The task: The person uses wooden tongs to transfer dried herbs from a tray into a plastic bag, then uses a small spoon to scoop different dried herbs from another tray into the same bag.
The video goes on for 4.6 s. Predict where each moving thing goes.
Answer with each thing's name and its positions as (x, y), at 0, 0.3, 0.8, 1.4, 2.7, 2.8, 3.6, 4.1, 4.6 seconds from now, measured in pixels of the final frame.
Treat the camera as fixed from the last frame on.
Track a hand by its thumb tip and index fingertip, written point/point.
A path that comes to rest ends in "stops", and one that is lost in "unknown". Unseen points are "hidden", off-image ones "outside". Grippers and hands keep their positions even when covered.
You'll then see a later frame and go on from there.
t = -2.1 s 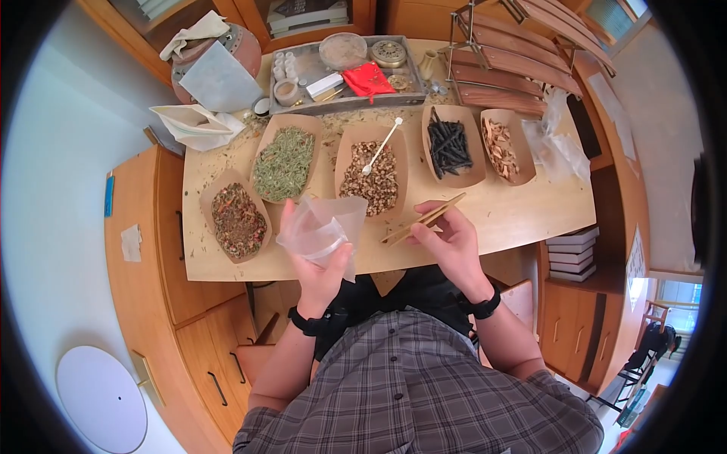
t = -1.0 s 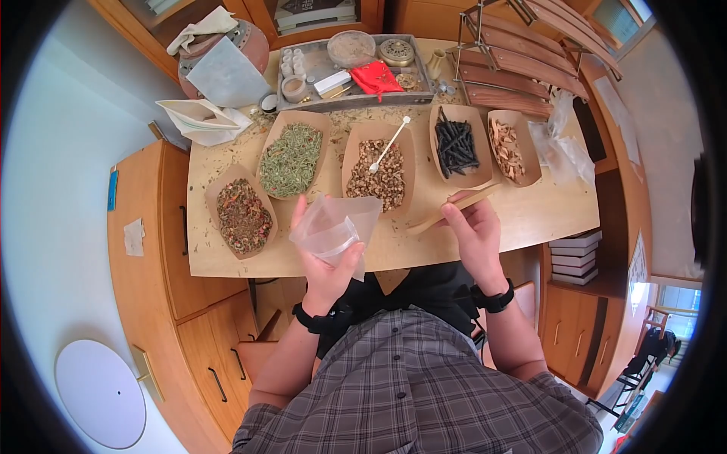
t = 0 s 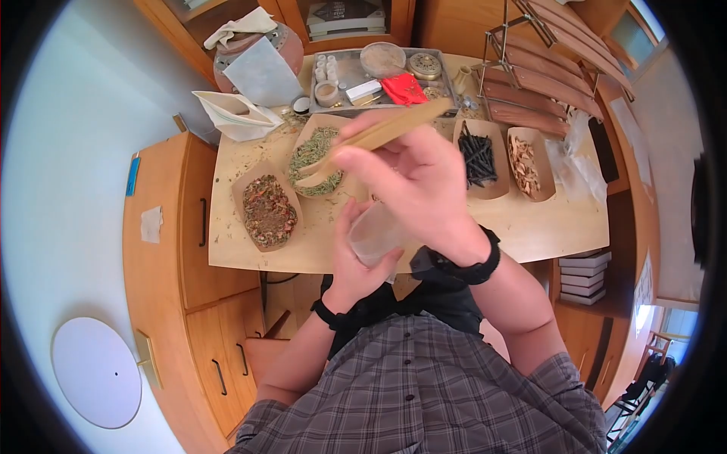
translucent plastic bag: (376, 235) (386, 236) (394, 243) (400, 243) stops
wooden tongs: (373, 138) (482, 159) (524, 184) (522, 184) (509, 198) (524, 180) (515, 178) (524, 179) (525, 191)
left hand: (398, 250)/(351, 197) (400, 256)/(354, 201) (406, 262)/(368, 207) stops
right hand: (344, 164)/(343, 131) (472, 164)/(472, 148) (521, 184)/(523, 173) (517, 179)/(519, 173) (485, 203)/(484, 189) (510, 178)/(508, 169) (505, 176)/(505, 169) (515, 172)/(514, 168) (514, 186)/(508, 175)

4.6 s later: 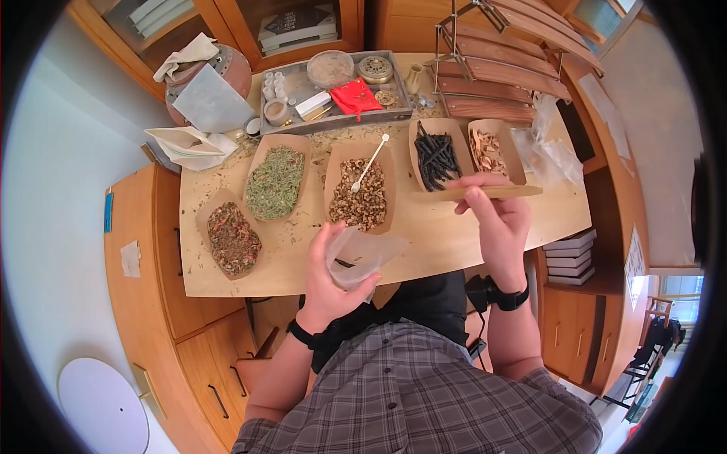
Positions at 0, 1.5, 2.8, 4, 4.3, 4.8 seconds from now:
wooden tongs: (484, 193) (482, 181) (428, 239) (483, 178) stops
right hand: (471, 189)/(464, 178) (474, 178)/(473, 171) (409, 248)/(404, 229) (473, 177)/(474, 167) (473, 177)/(474, 168) (479, 173)/(481, 166)

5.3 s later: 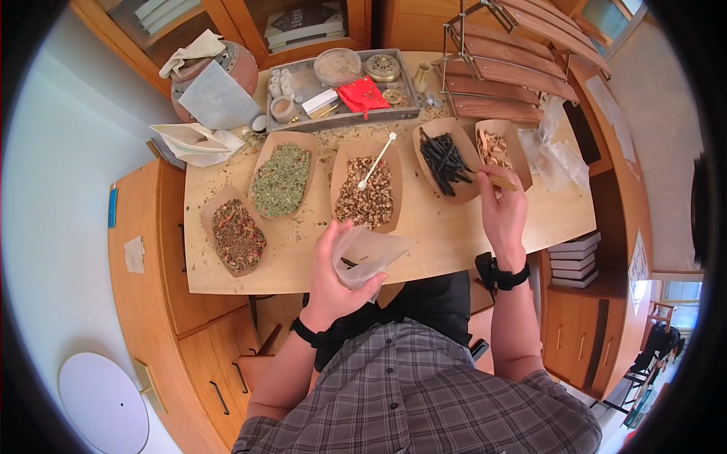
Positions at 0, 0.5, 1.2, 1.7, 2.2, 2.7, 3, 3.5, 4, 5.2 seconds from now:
translucent plastic bag: (368, 255) (368, 255) (367, 256) (366, 256) (368, 260) (370, 260) (370, 262) (368, 262) (372, 266) (394, 235)
wooden tongs: (492, 178) (500, 185) (452, 233) (450, 228) (486, 211) (464, 212) (459, 213) (454, 214) (455, 210) (461, 210)
black herb stick: hidden hidden (376, 247) (356, 264) (368, 271) hidden hidden hidden hidden hidden
right hand: (481, 176)/(483, 168) (497, 180)/(495, 171) (432, 246)/(426, 235) (431, 240)/(426, 223) (492, 202)/(479, 202) (466, 202)/(460, 203) (458, 203)/(455, 203) (448, 208)/(447, 208) stops

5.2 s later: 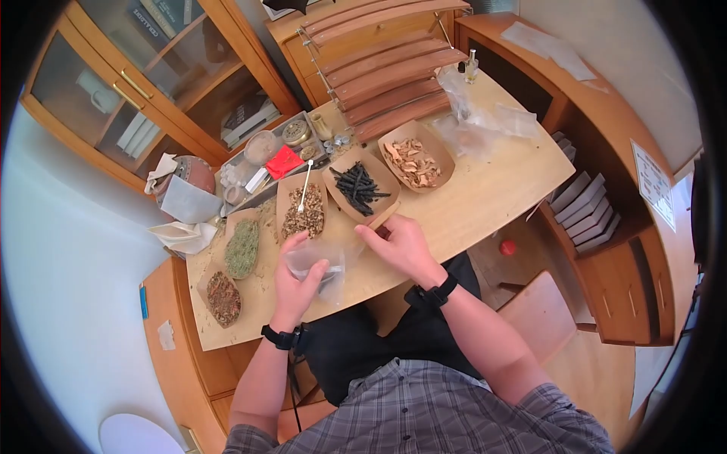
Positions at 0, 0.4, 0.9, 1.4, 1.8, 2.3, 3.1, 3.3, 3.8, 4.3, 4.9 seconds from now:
translucent plastic bag: (317, 264) (351, 245) (338, 259) (349, 264) (344, 258) (344, 255) (347, 251) stops
wooden tongs: (376, 224) (395, 211) (384, 217) (379, 217) (389, 211) (401, 209) (395, 197) (394, 198) (372, 252) (396, 188) (397, 199)
black herb stick: hidden hidden hidden hidden hidden hidden hidden (351, 198) (347, 250) hidden hidden
left hand: (326, 264)/(307, 236) (359, 265)/(341, 210) (332, 285)/(331, 242) (332, 291)/(334, 263) (330, 285)/(338, 254) (327, 281)/(339, 255) (327, 271)/(336, 248) stops
right hand: (361, 229)/(369, 228) (370, 218)/(374, 217) (368, 216)/(373, 217) (366, 215)/(372, 218) (369, 215)/(375, 215) (398, 201)/(395, 199) (386, 199)/(390, 194) (392, 198)/(392, 196) (367, 254)/(369, 242) (388, 195)/(393, 182) (389, 200)/(388, 195)

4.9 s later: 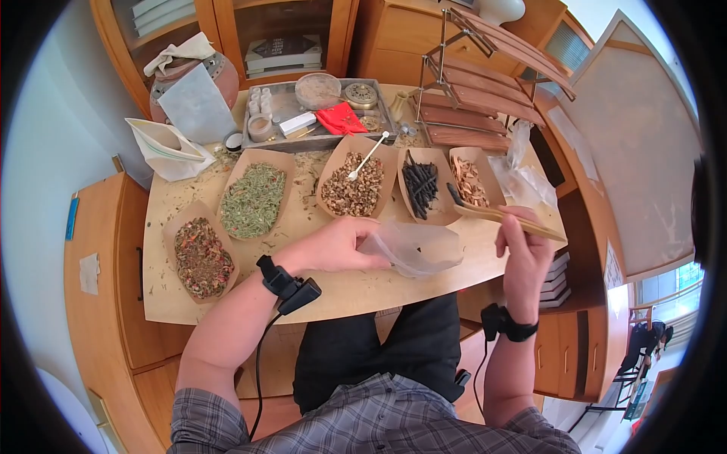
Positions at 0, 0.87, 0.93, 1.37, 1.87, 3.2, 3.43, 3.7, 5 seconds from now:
wooden tongs: (510, 221) (479, 190) (475, 187) (461, 190) (475, 199) (496, 244) (501, 238) (498, 239) (464, 198)
right hand: (504, 219)/(498, 213) (476, 189)/(473, 179) (471, 187)/(468, 177) (454, 190)/(454, 182) (469, 200)/(467, 191) (493, 247)/(489, 231) (500, 243)/(496, 226) (499, 242)/(494, 227) (458, 196)/(455, 189)

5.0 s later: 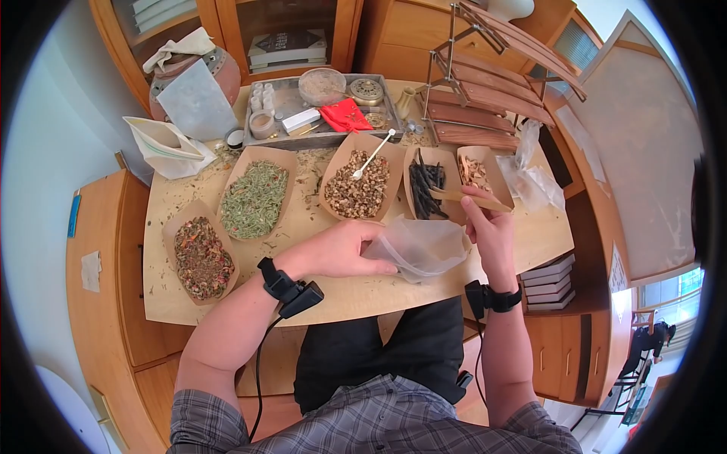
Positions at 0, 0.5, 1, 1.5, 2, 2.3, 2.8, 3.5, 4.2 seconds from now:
wooden tongs: (471, 200) (471, 200) (476, 196) (465, 194) (479, 193) (471, 194) (466, 197) (472, 199) (506, 206)
right hand: (465, 198)/(462, 190) (465, 200)/(462, 192) (472, 194)/(468, 189) (459, 192)/(459, 187) (474, 191)/(474, 187) (467, 191)/(467, 188) (460, 197)/(461, 191) (464, 199)/(466, 192) (503, 204)/(500, 194)

